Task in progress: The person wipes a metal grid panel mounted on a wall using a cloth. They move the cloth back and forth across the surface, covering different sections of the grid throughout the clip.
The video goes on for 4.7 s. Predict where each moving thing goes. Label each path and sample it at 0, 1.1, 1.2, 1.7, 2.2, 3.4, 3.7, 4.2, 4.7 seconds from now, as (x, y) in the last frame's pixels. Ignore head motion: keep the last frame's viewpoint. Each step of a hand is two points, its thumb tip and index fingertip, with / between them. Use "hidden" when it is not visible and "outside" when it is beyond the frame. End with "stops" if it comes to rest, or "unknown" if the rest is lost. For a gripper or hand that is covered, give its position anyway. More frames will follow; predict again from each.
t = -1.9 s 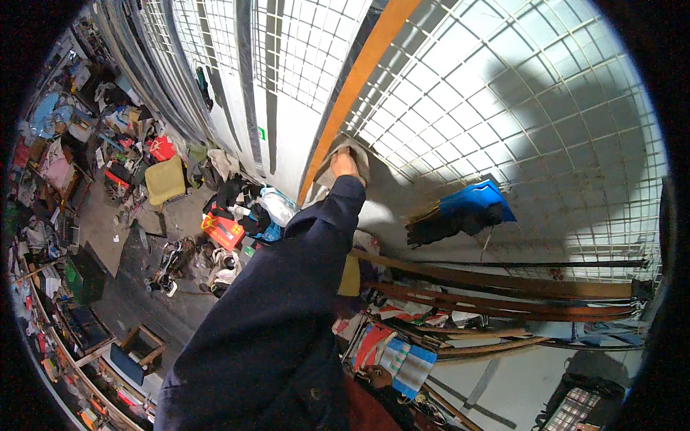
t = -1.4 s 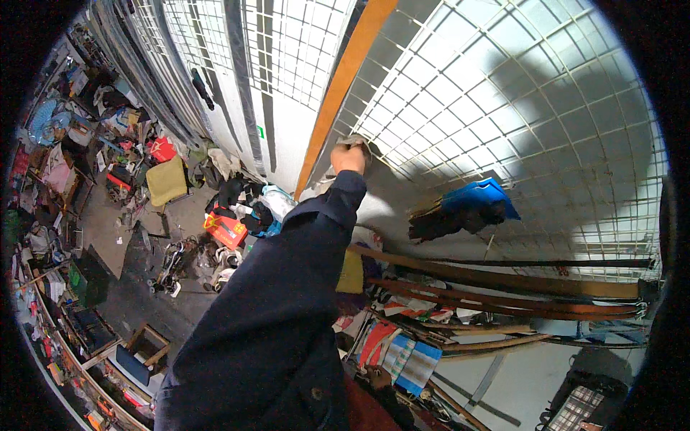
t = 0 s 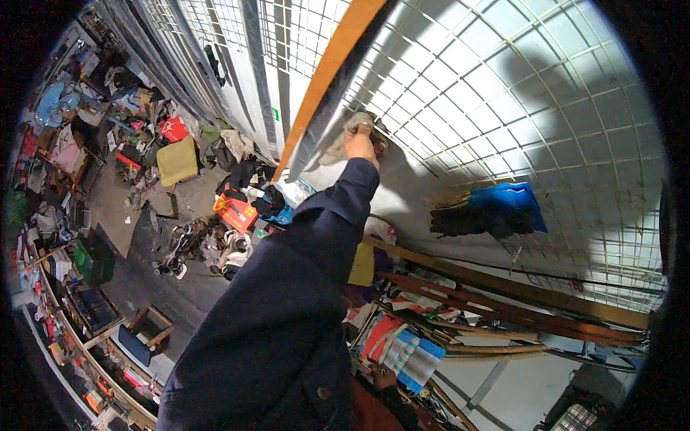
grey-beige cloth: (357, 129) (386, 140) (385, 142) (385, 157) (366, 237) (384, 177) (391, 169) (385, 168) (383, 164)
left hand: (364, 122)/(364, 123) (395, 137)/(392, 141) (392, 135)/(391, 136) (386, 153)/(390, 151) (367, 250)/(376, 237) (392, 175)/(394, 156) (400, 159)/(401, 143) (389, 152)/(388, 138) (391, 150)/(388, 139)
right hand: (370, 366)/(373, 366) (372, 368)/(371, 368) (374, 370)/(373, 370) (365, 366)/(366, 365) (374, 282)/(396, 268) (373, 320)/(380, 309) (373, 337)/(376, 330) (384, 358)/(383, 355) (371, 348)/(367, 345)

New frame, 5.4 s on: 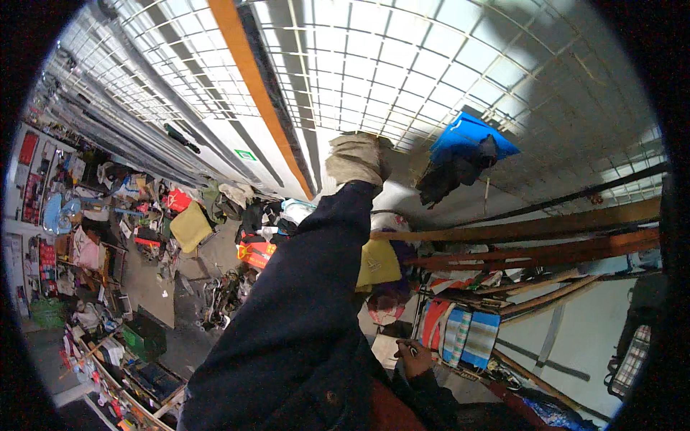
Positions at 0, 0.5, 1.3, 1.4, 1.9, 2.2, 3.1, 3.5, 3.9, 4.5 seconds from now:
grey-beige cloth: (356, 158) (352, 164) (376, 168) (368, 172) (369, 167) (375, 166) (360, 160) (363, 164) (353, 148) (360, 158)
left hand: (344, 144)/(333, 143) (351, 143)/(341, 141) (364, 148)/(354, 143) (363, 147)/(353, 143) (363, 149)/(353, 143) (365, 147)/(357, 146) (366, 149)/(360, 143) (375, 154)/(371, 149) (363, 162)/(363, 154) (365, 175)/(362, 166)
right hand: (402, 347)/(400, 344) (408, 347)/(405, 345) (412, 343)/(412, 341) (416, 345)/(412, 348) (396, 344)/(396, 340) (415, 338)/(413, 340) (404, 340)/(401, 342) (393, 338)/(389, 340) (397, 337)/(396, 337) (393, 332)/(387, 335)

